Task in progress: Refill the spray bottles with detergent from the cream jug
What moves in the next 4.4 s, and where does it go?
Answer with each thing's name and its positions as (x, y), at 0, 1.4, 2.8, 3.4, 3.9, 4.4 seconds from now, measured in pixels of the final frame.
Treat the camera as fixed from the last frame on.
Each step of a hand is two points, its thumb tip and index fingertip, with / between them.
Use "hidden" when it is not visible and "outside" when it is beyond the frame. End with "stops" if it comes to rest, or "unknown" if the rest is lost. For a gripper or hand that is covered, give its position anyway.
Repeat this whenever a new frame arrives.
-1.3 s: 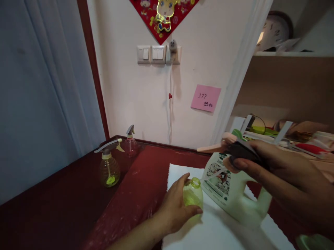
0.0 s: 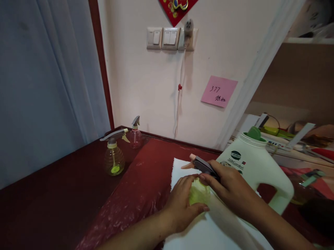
smooth yellow spray bottle: (199, 194) (209, 199) (212, 197) (212, 199) (208, 194) (208, 195)
left hand: (209, 210)/(200, 177) (206, 175)/(205, 171) (202, 173)/(195, 168) (209, 177)/(203, 168) unknown
right hand: (202, 173)/(207, 180) (203, 172)/(207, 176) (205, 176)/(208, 175) (200, 177)/(206, 174) (204, 180)/(202, 174) (201, 181)/(199, 172)

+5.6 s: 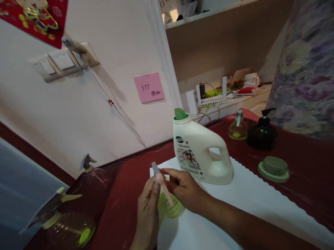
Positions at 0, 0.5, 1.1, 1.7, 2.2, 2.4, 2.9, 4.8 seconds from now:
smooth yellow spray bottle: (171, 203) (169, 203) (170, 205) (170, 205) (170, 204) (170, 204) (170, 205) (213, 159)
grey and pink spray head: (158, 176) (153, 177) (151, 178) (152, 176) (152, 176) (152, 175) (152, 176) (222, 70)
left hand: (159, 181)/(161, 173) (154, 182)/(154, 177) (154, 185)/(155, 176) (156, 185)/(154, 179) (156, 187)/(155, 183) (156, 186)/(154, 182) (156, 188)/(152, 182) unknown
right hand: (161, 181)/(155, 176) (157, 183)/(156, 175) (159, 189)/(161, 182) (159, 189)/(163, 185) (158, 187)/(159, 186) (157, 189)/(161, 183) (157, 190)/(153, 183) (207, 193)/(196, 139)

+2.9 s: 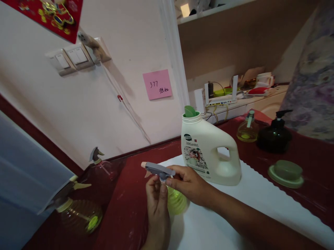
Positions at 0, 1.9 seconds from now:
smooth yellow spray bottle: (176, 200) (233, 154)
grey and pink spray head: (159, 171) (248, 62)
right hand: (164, 184)/(160, 178) (228, 186)/(213, 134)

